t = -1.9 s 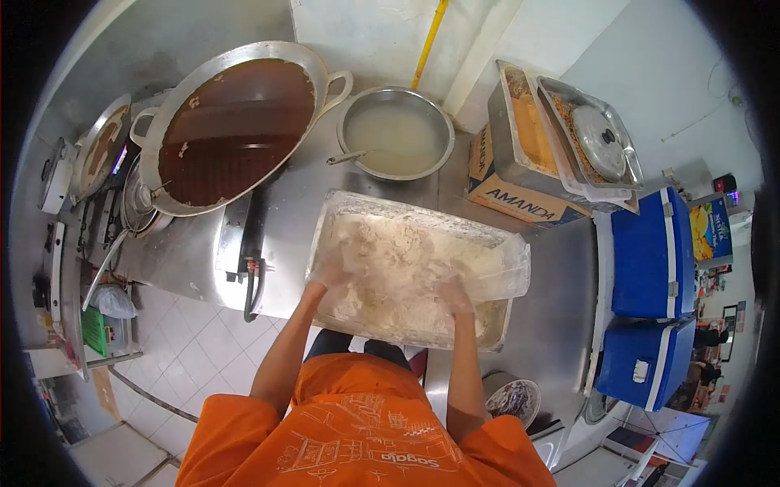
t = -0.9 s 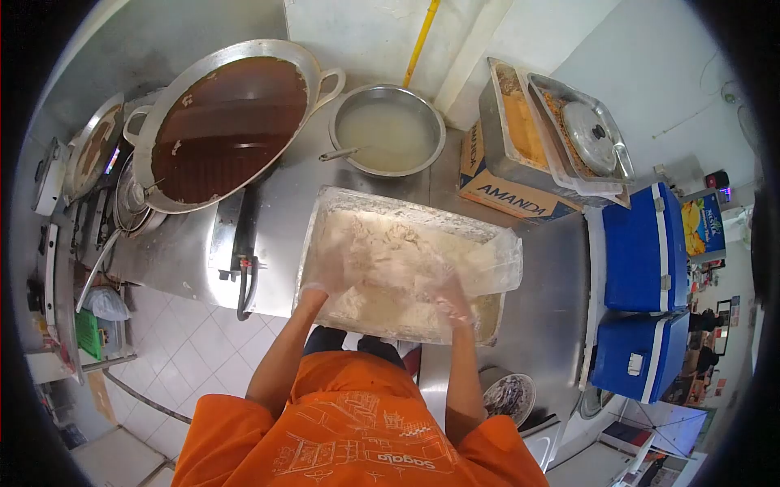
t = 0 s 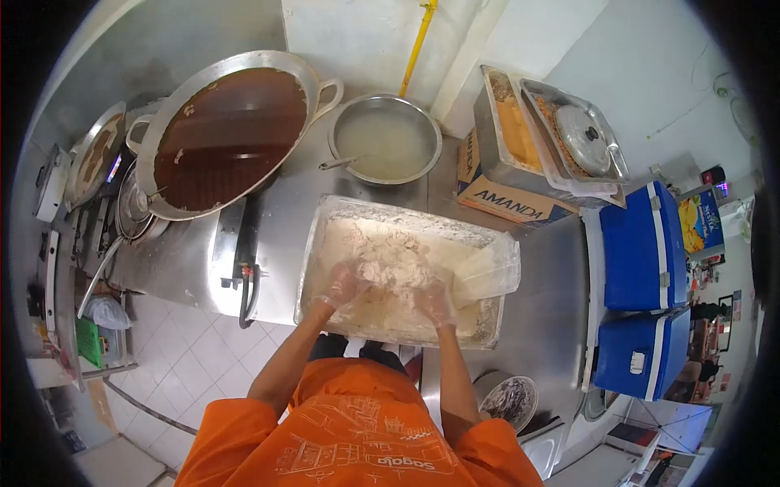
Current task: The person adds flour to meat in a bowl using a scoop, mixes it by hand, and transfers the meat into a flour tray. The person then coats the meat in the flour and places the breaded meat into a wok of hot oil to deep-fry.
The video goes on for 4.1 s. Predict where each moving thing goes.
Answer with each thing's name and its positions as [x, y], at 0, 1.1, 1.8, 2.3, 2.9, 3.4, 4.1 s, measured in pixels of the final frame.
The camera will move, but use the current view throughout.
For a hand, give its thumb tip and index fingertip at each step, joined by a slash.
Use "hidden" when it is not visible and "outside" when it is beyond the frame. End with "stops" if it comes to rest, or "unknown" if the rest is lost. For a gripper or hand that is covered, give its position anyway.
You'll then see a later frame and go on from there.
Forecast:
left hand: [368, 279]/[366, 262] [369, 272]/[366, 254] [371, 276]/[366, 257] [375, 263]/[370, 260] [368, 296]/[363, 285] [377, 285]/[367, 273] [375, 272]/[369, 266]
right hand: [416, 291]/[421, 285] [406, 291]/[410, 287] [409, 276]/[413, 267] [406, 258]/[400, 255] [401, 310]/[399, 300] [418, 287]/[430, 281] [423, 291]/[425, 274]

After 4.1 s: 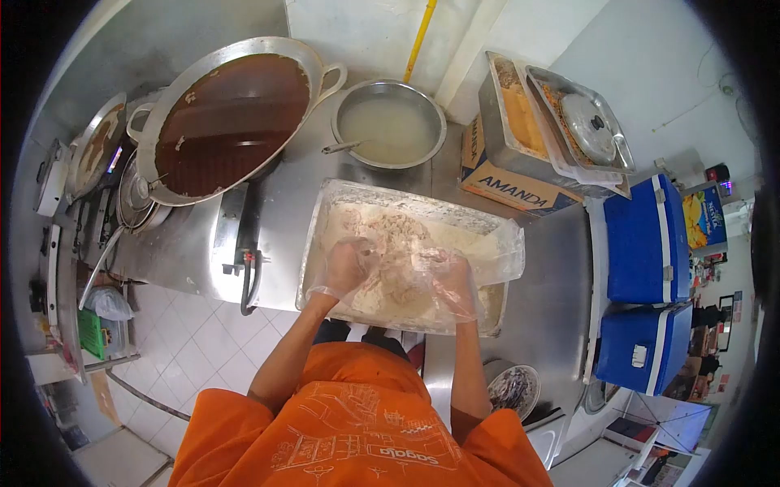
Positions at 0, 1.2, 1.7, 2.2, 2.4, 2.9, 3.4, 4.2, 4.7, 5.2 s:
pile of floured meat pieces: [392, 246] [396, 245] [396, 249] [394, 251] [392, 248] [398, 245] [392, 254] [387, 263] [388, 257] [393, 252]
left hand: [378, 256]/[372, 249] [377, 262]/[374, 244] [380, 256]/[376, 243] [370, 263]/[363, 246] [377, 272]/[373, 257] [383, 268]/[375, 236] [383, 254]/[377, 244] [377, 261]/[373, 253] [356, 264]/[353, 248] [379, 270]/[374, 251]
right hand: [426, 276]/[429, 258] [421, 275]/[431, 269] [428, 270]/[434, 260] [429, 274]/[428, 261] [401, 276]/[410, 257] [420, 279]/[427, 268] [403, 263]/[403, 252] [404, 236]/[407, 228] [425, 272]/[427, 260] [417, 267]/[427, 260]

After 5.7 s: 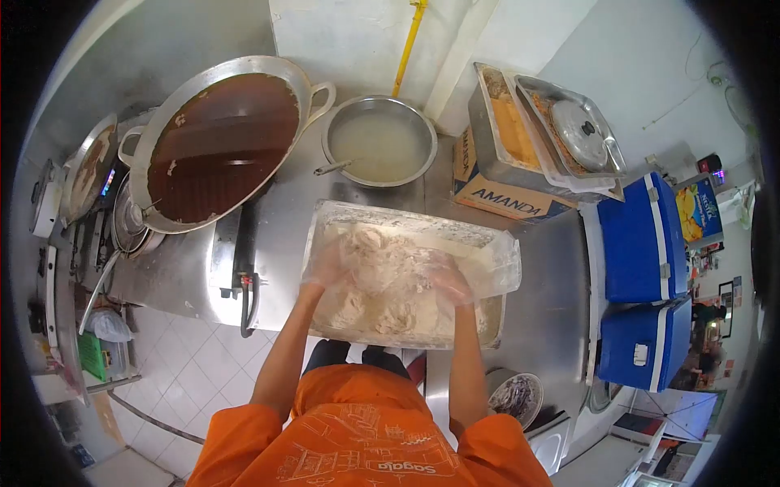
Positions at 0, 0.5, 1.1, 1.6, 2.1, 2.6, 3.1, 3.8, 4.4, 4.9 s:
pile of floured meat pieces: [385, 265] [386, 282] [385, 277] [379, 283] [386, 274] [382, 282] [382, 278] [392, 274] [385, 267] [389, 277]
left hand: [356, 265]/[355, 241] [365, 275]/[363, 272] [373, 278]/[365, 273] [354, 266]/[347, 252] [367, 273]/[361, 264] [368, 286]/[368, 277] [360, 272]/[357, 261] [372, 262]/[358, 252] [374, 299]/[370, 282] [369, 286]/[373, 264]
right hand: [421, 278]/[421, 258] [408, 298]/[410, 278] [393, 289]/[396, 282] [408, 267]/[409, 263] [411, 275]/[407, 259] [398, 282]/[404, 269] [406, 274]/[408, 263] [419, 274]/[435, 259] [391, 299]/[402, 281] [415, 285]/[425, 272]

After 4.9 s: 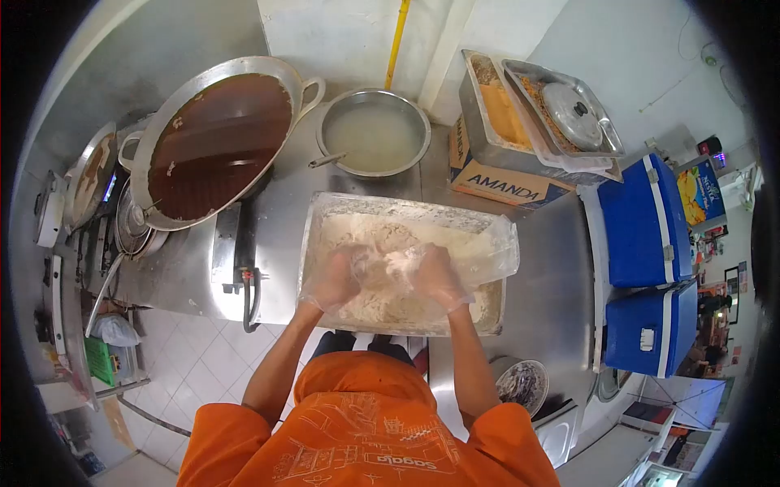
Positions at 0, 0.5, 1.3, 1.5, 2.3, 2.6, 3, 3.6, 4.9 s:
left hand: [364, 272]/[367, 250] [361, 266]/[357, 259] [363, 279]/[359, 273] [364, 280]/[355, 264] [376, 250]/[370, 226] [364, 263]/[355, 241] [375, 281]/[363, 260] [381, 265]/[372, 243] [361, 257]/[357, 253]
right hand: [410, 269]/[420, 257] [393, 276]/[400, 261] [385, 258]/[396, 239] [408, 265]/[415, 251] [408, 250]/[413, 243] [412, 264]/[418, 249] [408, 292]/[419, 281] [416, 266]/[421, 260] [402, 266]/[416, 254]

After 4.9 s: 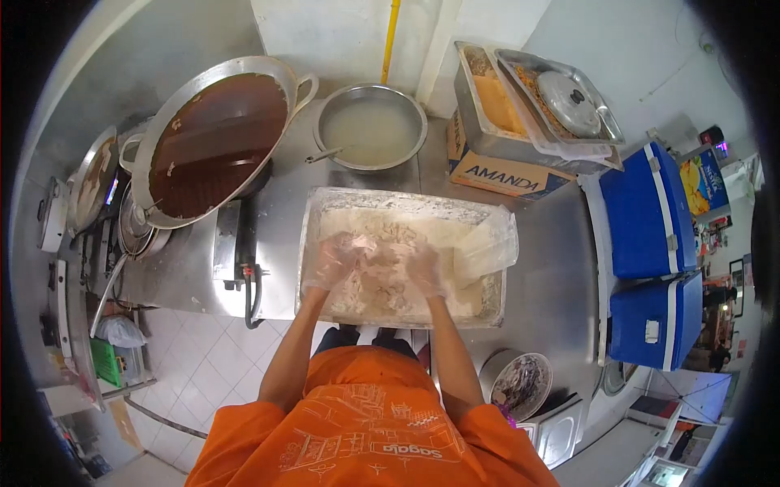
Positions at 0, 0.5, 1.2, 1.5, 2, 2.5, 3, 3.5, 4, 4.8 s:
pile of floured meat pieces: [381, 258] [387, 257] [384, 254] [389, 251] [390, 251] [384, 259] [387, 249] [375, 256] [365, 258] [364, 260]
left hand: [359, 249]/[354, 246] [363, 233]/[358, 219] [367, 273]/[360, 247] [381, 280]/[373, 271] [368, 256]/[365, 239] [375, 239]/[366, 223] [376, 257]/[374, 238] [354, 243]/[352, 226] [354, 216]/[344, 212] [331, 276]/[324, 276]
right hand: [401, 258]/[415, 246] [416, 249]/[413, 237] [391, 260]/[400, 252] [388, 271]/[399, 262] [420, 250]/[427, 248] [416, 239]/[422, 227] [388, 255]/[393, 236] [418, 247]/[419, 234] [408, 234]/[419, 220] [368, 251]/[387, 233]

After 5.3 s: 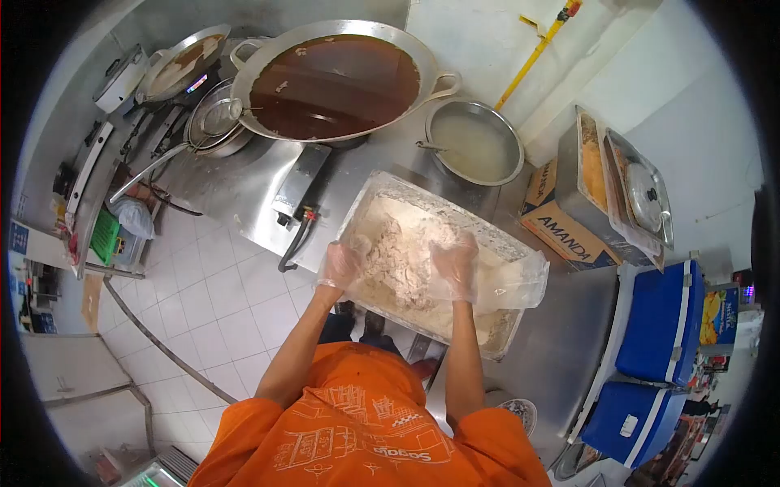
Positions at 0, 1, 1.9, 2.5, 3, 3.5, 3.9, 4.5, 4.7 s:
rectangular metal flour tray: [430, 265] [431, 268] [202, 255] [220, 216] [215, 196] [187, 168] stops
pile of floured meat pieces: [397, 263] [401, 264] [159, 252] [191, 206] [197, 176] [168, 160] [182, 168] [183, 155] [192, 158]
clear plastic scoop container: [513, 281] [511, 285] [217, 235] [258, 202] [248, 195] [210, 160] stops
large long-handled mesh strainer: [219, 118] [219, 118] [219, 118] [219, 118] [227, 99] [242, 93] stops
small wire-handled skimmer: [221, 116] [221, 116] [221, 116] [221, 116] [230, 100] [246, 95] stops
left hand: [363, 254]/[364, 248] [354, 245]/[339, 247] [130, 245]/[136, 257] [129, 171]/[132, 183] [154, 161]/[164, 176] [158, 175]/[167, 154] [173, 169]/[182, 159] [171, 153]/[179, 138] [178, 158]/[186, 144]
right hand: [432, 244]/[446, 227] [507, 312]/[512, 312] [233, 266]/[241, 274] [242, 232]/[251, 229] [231, 226]/[239, 225] [168, 192]/[171, 190] [167, 197]/[171, 192] [184, 170]/[190, 165] [193, 173]/[199, 169]

